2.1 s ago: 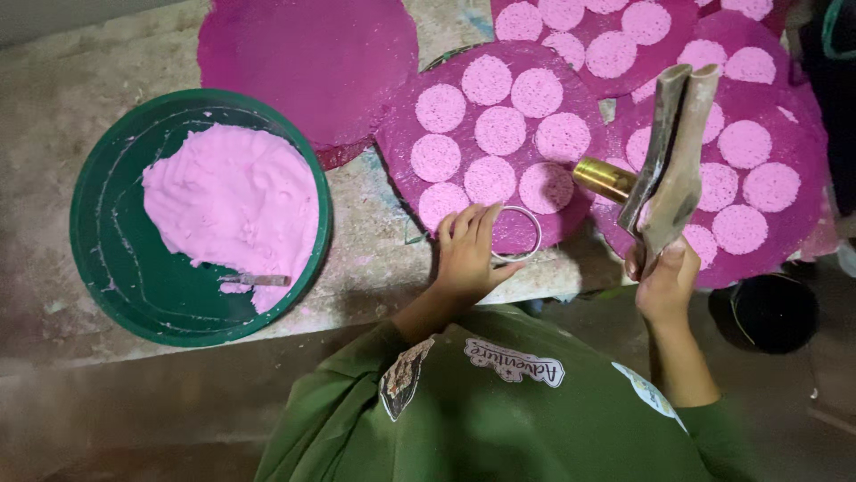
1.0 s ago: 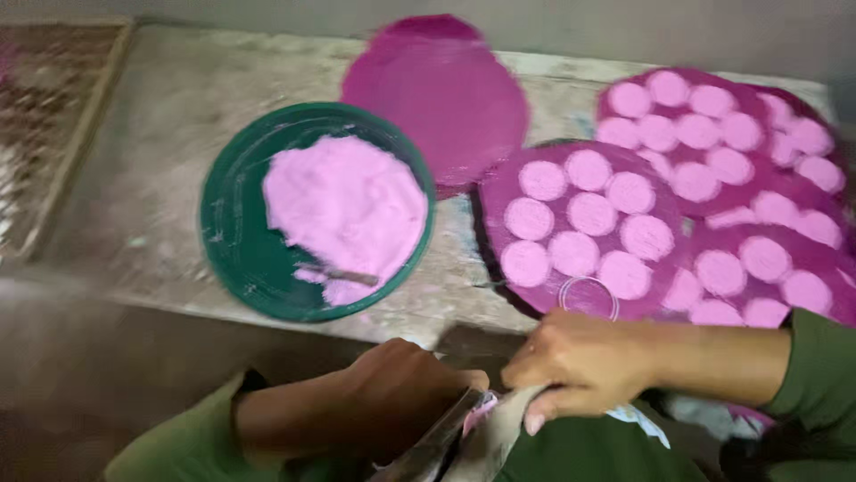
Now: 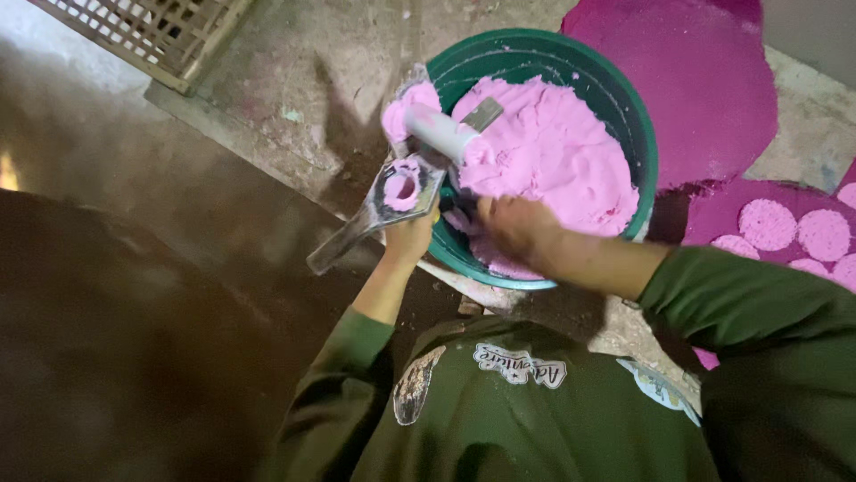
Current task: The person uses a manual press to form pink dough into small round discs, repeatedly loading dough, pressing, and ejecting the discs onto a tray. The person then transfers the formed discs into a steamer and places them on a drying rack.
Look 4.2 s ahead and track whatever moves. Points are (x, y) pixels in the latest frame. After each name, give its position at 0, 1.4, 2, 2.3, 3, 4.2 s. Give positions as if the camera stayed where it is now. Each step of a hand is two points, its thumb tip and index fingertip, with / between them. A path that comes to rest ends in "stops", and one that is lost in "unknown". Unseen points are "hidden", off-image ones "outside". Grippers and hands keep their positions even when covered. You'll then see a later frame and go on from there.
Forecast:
wooden dough press with brass nozzle: (405, 181) (508, 206) (454, 144) (474, 165) (488, 181) outside
flat narrow spatula: (468, 205) hidden (502, 191) (526, 196) (529, 236) (529, 236)
left hand: (435, 193)/(435, 194) (515, 223)/(522, 174) (477, 167)/(456, 130) (472, 169)/(446, 106) (488, 228)/(499, 214) outside
right hand: (499, 231)/(497, 207) (575, 226)/(577, 206) (530, 227)/(519, 190) (563, 209)/(554, 211) (607, 198)/(625, 104) outside

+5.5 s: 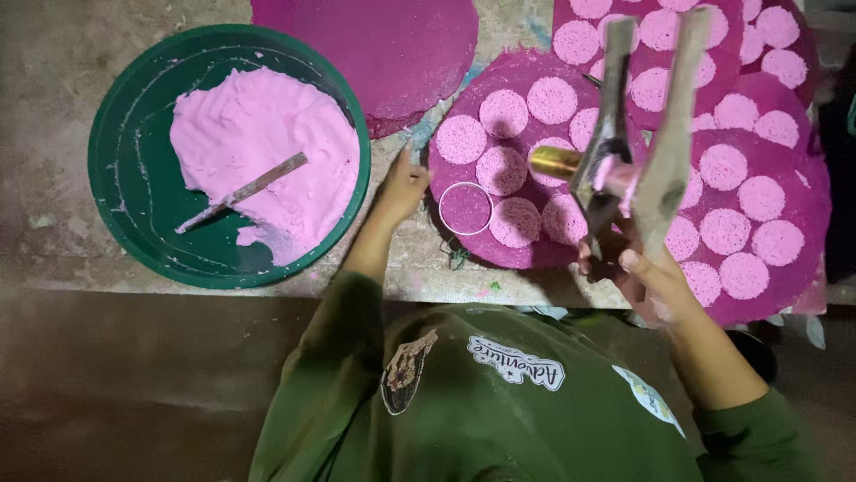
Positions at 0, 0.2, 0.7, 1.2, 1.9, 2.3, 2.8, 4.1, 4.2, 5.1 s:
wooden dough press with brass nozzle: (631, 174) (553, 187) (458, 265) (402, 257) (460, 211) (523, 145) (508, 163) (478, 160) (489, 155) (562, 137)
white ring mold: (465, 209) (465, 209) (465, 209) (465, 209) (465, 209) (465, 209) (465, 209) (465, 209) (465, 209) (467, 189)
magenta mesh sheet with raw discs: (528, 161) (533, 160) (533, 155) (528, 156) (538, 149) (520, 133) stops
left hand: (433, 169)/(410, 132) (421, 140)/(428, 114) (475, 238)/(471, 203) (447, 224)/(436, 193) (467, 208)/(456, 177) (502, 185)/(481, 104) (385, 129)/(392, 108) (374, 106)/(385, 109) (384, 105)/(394, 107) (472, 215)/(436, 144)
right hand: (629, 255)/(600, 208) (617, 237)/(550, 242) (537, 297)/(515, 259) (629, 135)/(639, 133) (648, 124)/(662, 99) (586, 179)/(548, 225) (545, 158)/(557, 210) (511, 164)/(532, 195) (519, 156)/(544, 189) (594, 189)/(553, 194)

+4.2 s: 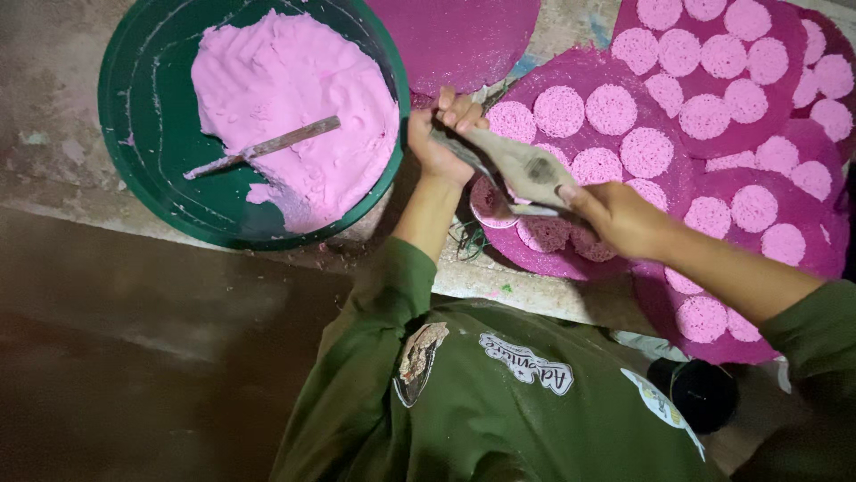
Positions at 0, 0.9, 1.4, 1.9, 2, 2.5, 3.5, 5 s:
wooden dough press with brass nozzle: (519, 169) (601, 165) (674, 193) (567, 74) (466, 40) (390, 66) stops
white ring mold: (494, 202) (492, 201) (491, 205) (434, 228) (400, 244) (379, 258) stops
left hand: (428, 103)/(439, 108) (496, 233)/(473, 153) (501, 236)/(484, 163) (451, 266)/(416, 191) (415, 275)/(385, 208) (451, 258)/(428, 196) (532, 330)/(528, 283) (651, 390)/(638, 377)
right hand: (562, 186)/(576, 223) (636, 240)/(586, 230) (691, 272)/(644, 240) (561, 148)/(565, 144) (465, 96)/(497, 72) (461, 104)/(473, 65) outside outside

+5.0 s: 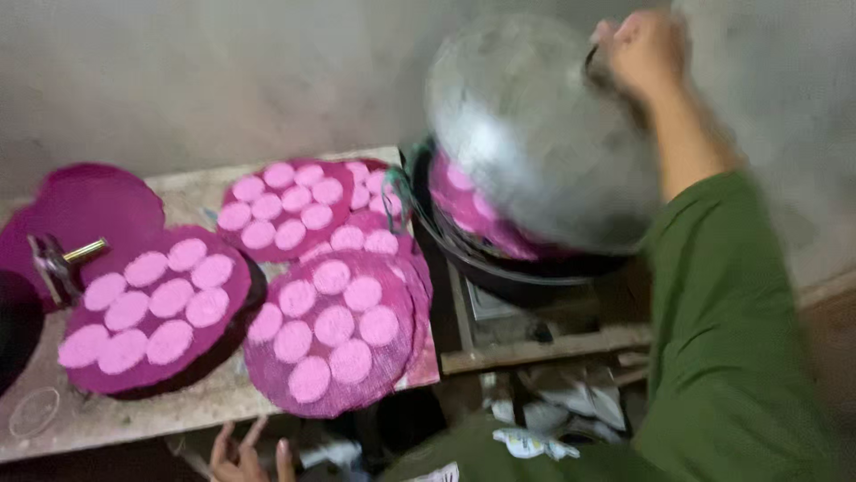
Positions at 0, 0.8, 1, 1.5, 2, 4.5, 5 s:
metal steamer lid: (555, 134) (709, 183) (701, 194) (678, 196) (731, 167) hidden hidden
steamer rack with green string handles: (488, 221) (488, 221) (488, 221) (488, 221) (488, 221) (456, 184) (168, 402)
pink mesh sheet with eight discs: (475, 204) (475, 204) (475, 204) (475, 204) (475, 204) (424, 136) (134, 393)
left hand: (285, 440)/(261, 430) (439, 365)/(417, 345) (451, 368)/(429, 350) (452, 328)/(432, 308) (380, 234)/(390, 227) (277, 254)/(292, 249) outside
right hand: (598, 26)/(616, 53) (796, 133)/(793, 151) (752, 147)/(742, 165) (729, 162)/(728, 173) (731, 244)/(737, 230) unknown

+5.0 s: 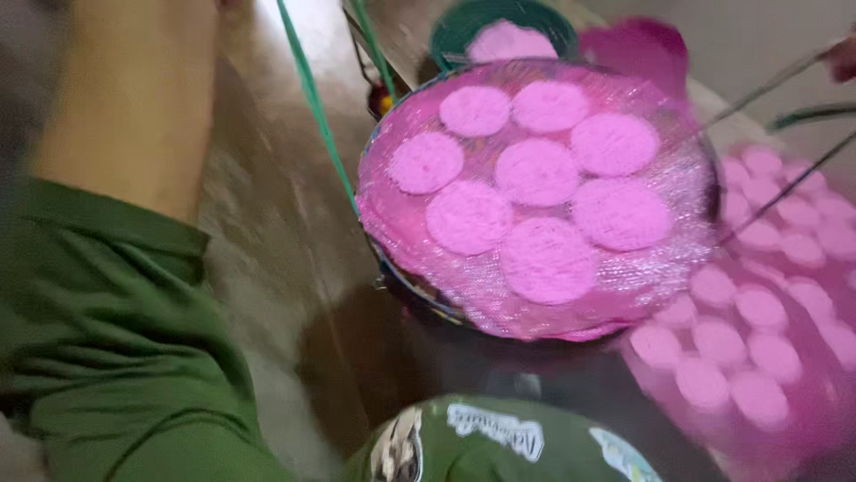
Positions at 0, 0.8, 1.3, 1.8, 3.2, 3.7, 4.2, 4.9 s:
steamer rack with green string handles: (538, 221) (362, 58) (430, 36) (398, 13) stops
pink mesh sheet with eight discs: (538, 194) (357, 32) (438, 31) (439, 44) (411, 37) (426, 1) outside outside
left hand: (281, 1)/(297, 16) outside outside outside outside outside outside outside

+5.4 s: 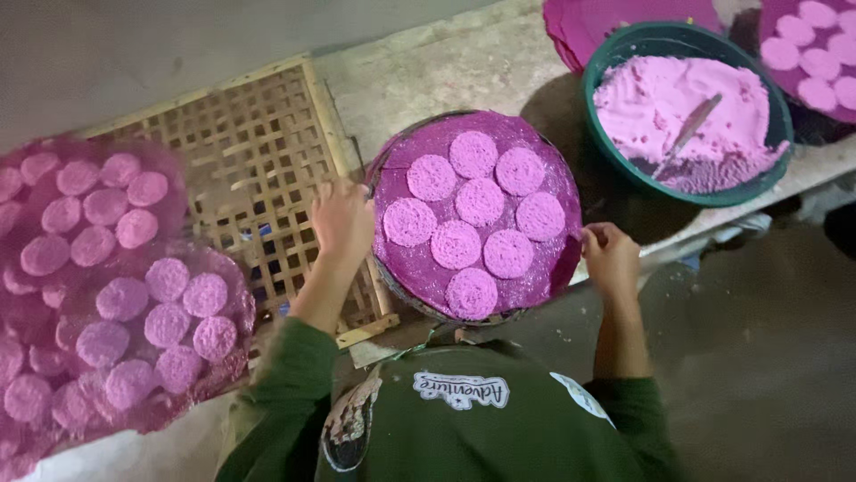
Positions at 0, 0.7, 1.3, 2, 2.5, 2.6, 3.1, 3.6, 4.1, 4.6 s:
pink mesh sheet with nine discs: (475, 217) (486, 193) (224, 123) (171, 164) stops
round woven bamboo tray: hidden hidden (414, 206) (414, 206) (482, 223) (488, 203) (646, 90) (634, 103) stops
orange plastic spacer cup: hidden hidden hidden hidden hidden hidden (505, 140) (504, 132) (509, 305) (584, 258)
blue plastic spacer cup: hidden hidden hidden hidden hidden hidden (512, 292) (512, 292) (502, 307) (576, 250)
left hand: (373, 202)/(363, 193) (404, 163)/(415, 150) (98, 141)/(80, 98) (328, 248)/(332, 229) (371, 232)/(363, 225) (358, 225)/(348, 216) (368, 244)/(350, 224) (433, 288)/(407, 239) (419, 292)/(402, 251) (485, 282)/(472, 228)
right hand: (586, 232)/(592, 229) (582, 189)/(585, 197) (294, 26)/(306, 28) (575, 207)/(589, 197) (586, 219)/(582, 221) (598, 198)/(594, 200) (732, 120)/(742, 126) (494, 142)/(510, 110) (505, 321)/(514, 281) (553, 258)/(585, 231)

